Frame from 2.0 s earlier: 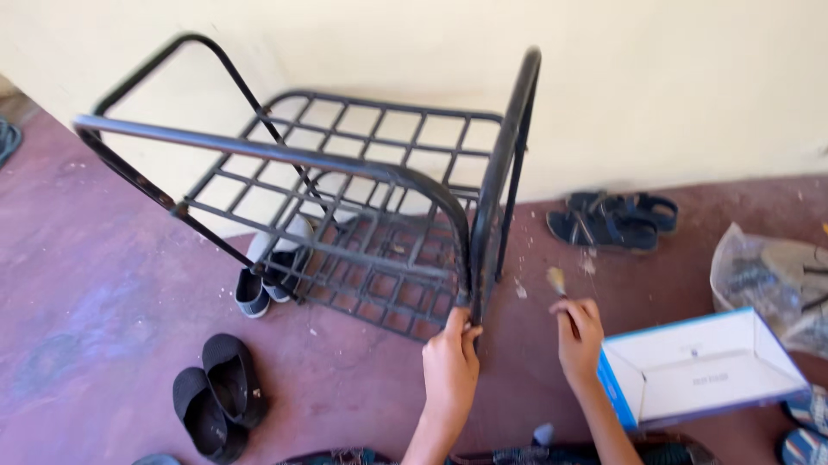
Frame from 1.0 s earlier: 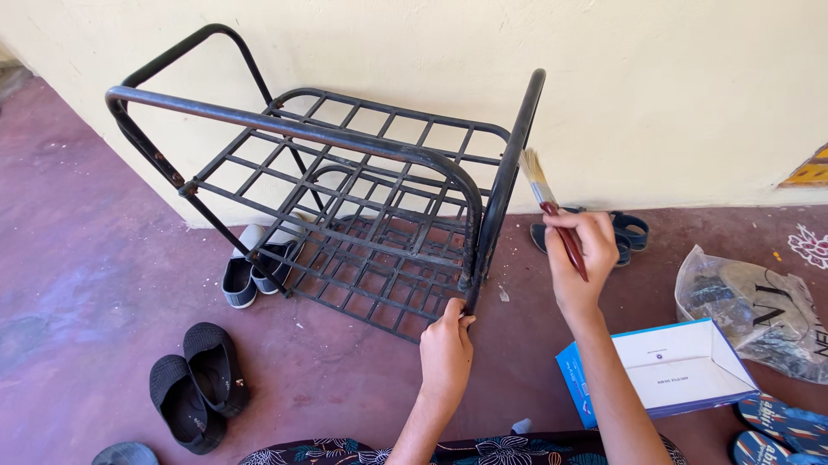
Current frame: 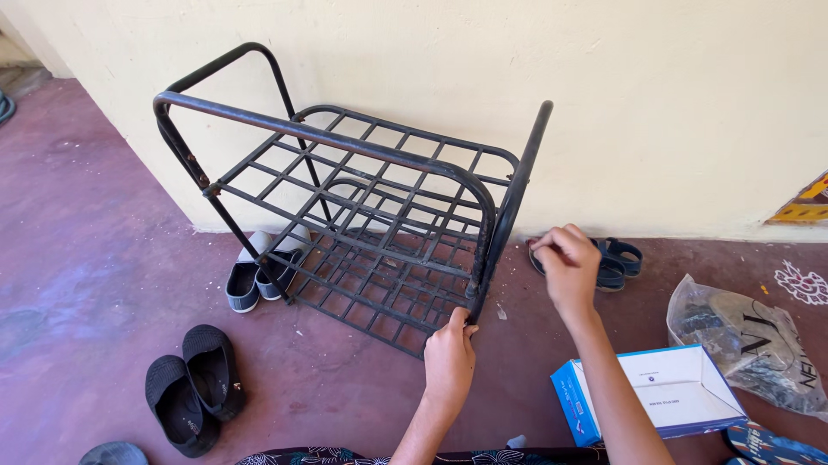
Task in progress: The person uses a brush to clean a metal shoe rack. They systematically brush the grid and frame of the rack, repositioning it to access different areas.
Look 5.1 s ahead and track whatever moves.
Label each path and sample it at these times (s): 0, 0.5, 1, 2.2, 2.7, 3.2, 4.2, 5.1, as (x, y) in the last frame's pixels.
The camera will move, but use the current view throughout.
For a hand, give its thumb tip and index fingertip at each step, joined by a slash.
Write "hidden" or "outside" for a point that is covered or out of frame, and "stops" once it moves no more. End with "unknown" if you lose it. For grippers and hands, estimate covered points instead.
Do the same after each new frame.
red-handled paintbrush: (543, 251) (574, 246) (523, 269) (526, 389) (486, 381) (494, 393) (499, 415) (470, 392)
left hand: (472, 324)/(465, 321) (470, 326)/(465, 322) (468, 324)/(464, 323) (415, 338)/(415, 330) (399, 312)/(404, 297) (432, 343)/(416, 310) (484, 321)/(476, 309) (483, 319)/(475, 307)
right hand: (540, 241)/(539, 240) (580, 251)/(579, 251) (541, 271)/(540, 273) (526, 404)/(528, 401) (495, 410)/(494, 403) (498, 418)/(499, 413) (495, 427)/(495, 421) (470, 399)/(468, 395)

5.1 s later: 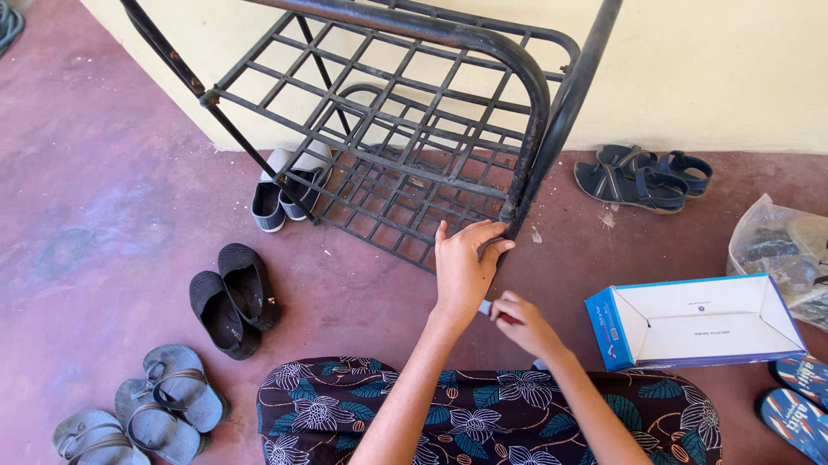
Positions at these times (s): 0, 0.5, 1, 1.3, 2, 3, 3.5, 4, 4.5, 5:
black metal shoe rack: (396, 110) (399, 107) (398, 106) (399, 98) (392, 120) (399, 130) (408, 124) stops
red-handled paintbrush: (495, 313) (528, 270) (544, 239) (564, 230) (573, 126) (573, 361) (476, 342) (501, 342) (464, 303) (495, 312)
left hand: (511, 240)/(503, 228) (507, 241)/(498, 231) (499, 241)/(494, 232) (503, 241)/(491, 222) (486, 264)/(480, 258) (417, 224)/(419, 208) (417, 219)/(419, 214) (420, 217)/(421, 210) (423, 220)/(423, 213) (423, 223)/(423, 217)
right hand: (495, 319)/(493, 315) (524, 276)/(523, 275) (538, 244)/(534, 243) (561, 219)/(564, 223) (559, 133)/(556, 125) (572, 382)/(583, 382) (482, 367)/(482, 361) (512, 358)/(519, 360) (477, 290)/(477, 293) (514, 298)/(520, 301)

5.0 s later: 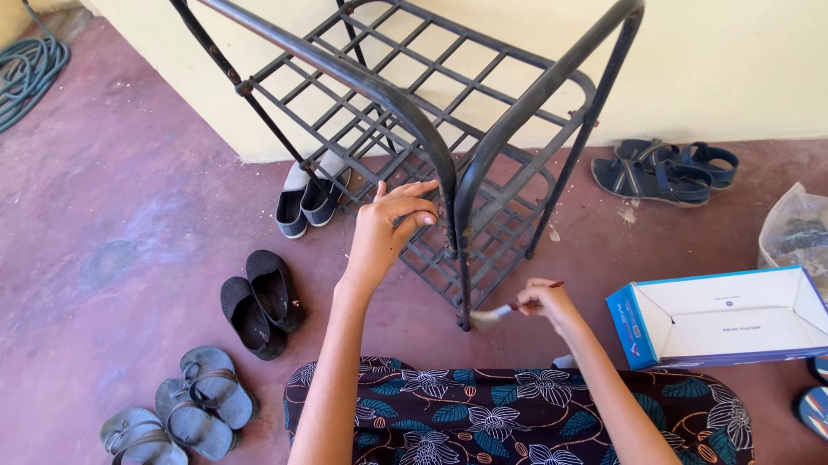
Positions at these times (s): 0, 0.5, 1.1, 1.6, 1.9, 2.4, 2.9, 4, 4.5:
red-handled paintbrush: (512, 307) (530, 246) (559, 252) (564, 257) (555, 258) (591, 208) (561, 232) (636, 105) (555, 161)
left hand: (434, 217)/(433, 212) (430, 213)/(429, 206) (429, 214)/(429, 210) (425, 214)/(426, 205) (430, 237)/(423, 211) (452, 235)/(438, 207) (454, 233)/(440, 206) (461, 231)/(446, 201) (455, 238)/(430, 207)
right hand: (531, 293)/(537, 296) (519, 280)/(514, 269) (558, 266)/(558, 260) (563, 265)/(565, 264) (565, 260)/(568, 259) (598, 220)/(603, 225) (563, 229)/(573, 233) (619, 152)/(629, 156) (586, 166)/(604, 193)

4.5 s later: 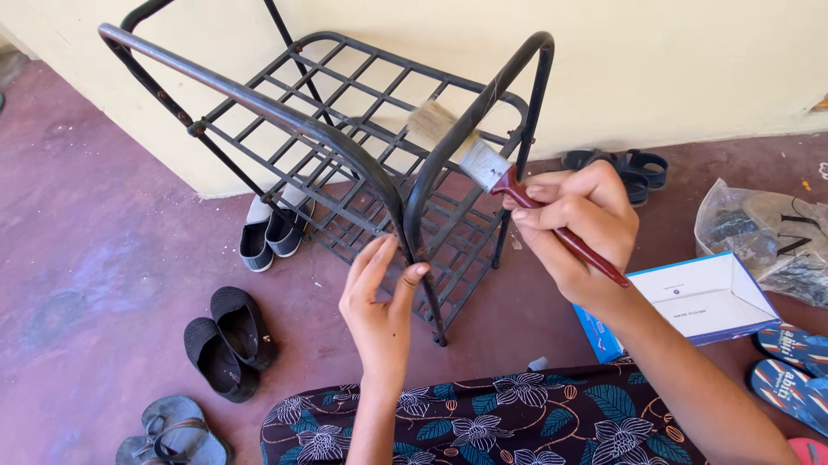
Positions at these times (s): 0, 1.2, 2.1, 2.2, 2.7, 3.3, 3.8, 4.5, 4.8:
black metal shoe rack: (370, 152) (374, 165) (372, 169) (374, 171) (371, 178) (378, 167) (384, 161) (388, 165) (387, 204)
red-handled paintbrush: (507, 185) (597, 140) (622, 24) (597, 23) (588, 26) outside (338, 28) (409, 2) outside
left hand: (423, 263)/(397, 234) (423, 264)/(392, 235) (432, 243)/(387, 210) (427, 244)/(389, 212) (385, 263)/(351, 228) (520, 240)/(479, 176) (186, 129)/(135, 110) (195, 147)/(181, 138) (239, 222)/(212, 211)
right hand: (535, 188)/(553, 211) (628, 161)/(649, 187) (584, 59)/(560, 40) (554, 54)/(536, 38) (535, 82)/(526, 66) (595, 11)/(570, 4) (334, 103)/(282, 63) (399, 82)/(380, 68) (430, 92)/(390, 62)

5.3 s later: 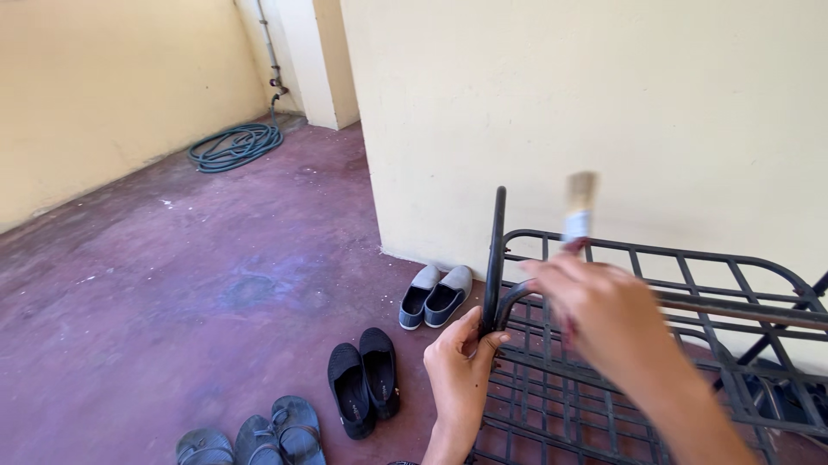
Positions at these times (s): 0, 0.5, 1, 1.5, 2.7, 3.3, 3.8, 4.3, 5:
black metal shoe rack: (666, 342) (633, 332) (664, 326) (691, 312) (717, 322) (699, 311) (706, 310) (695, 313) (685, 309)
red-handled paintbrush: (574, 245) (570, 241) (727, 259) (624, 250) (576, 308) (584, 315) (639, 345) (563, 342) (551, 357)
left hand: (506, 334)/(485, 307) (505, 413)/(501, 397) (603, 445)/(591, 429) (660, 458)/(643, 444) (569, 238)/(627, 211) (585, 229)/(618, 210) (604, 230)/(614, 222) (611, 227)/(618, 220) (614, 223)/(622, 215)
right hand: (560, 303)/(541, 276) (531, 291)/(562, 281) (705, 302)/(706, 285) (624, 281)/(626, 266) (570, 317)/(569, 308) (577, 347)/(573, 336) (621, 374)/(616, 364) (552, 374)/(551, 363) (543, 390)/(540, 382)

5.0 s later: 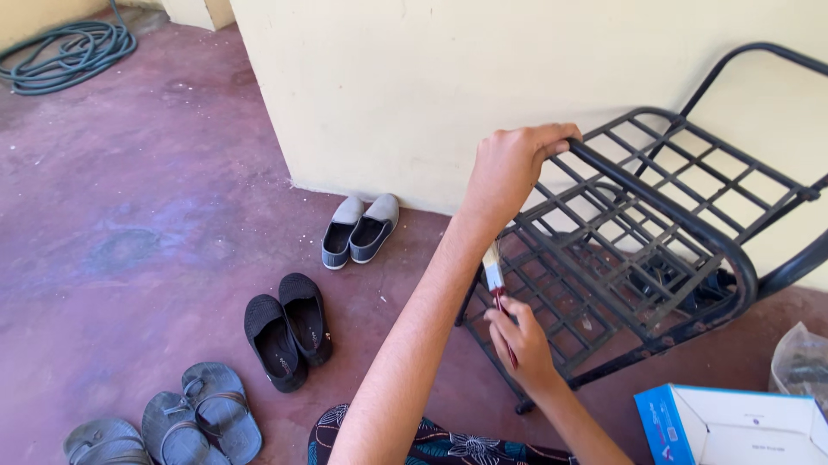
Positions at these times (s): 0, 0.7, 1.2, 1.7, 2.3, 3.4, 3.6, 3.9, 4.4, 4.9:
black metal shoe rack: (640, 235) (642, 232) (642, 233) (623, 231) (612, 231) (622, 233) (626, 237) (620, 235) (604, 235) (589, 241)
red-handled paintbrush: (497, 292) (562, 276) (497, 315) (485, 314) hidden (518, 304) (497, 335) (486, 345) (461, 320) (464, 318)
left hand: (568, 143)/(577, 132) (568, 138)/(578, 127) (569, 138)/(579, 128) (567, 135)/(579, 123) (569, 133)/(581, 118) (576, 141)/(587, 129) (573, 145)/(584, 128) (524, 207)/(512, 166) (490, 256)/(487, 247) (489, 252)/(489, 245)
right hand: (491, 326)/(487, 319) (553, 289)/(545, 287) (504, 338)/(497, 337) (486, 338)/(483, 337) (463, 345)/(458, 335) (524, 301)/(522, 303) (513, 319)/(507, 322) (501, 346)/(492, 348) (460, 345)/(459, 336) (455, 346)/(451, 334)

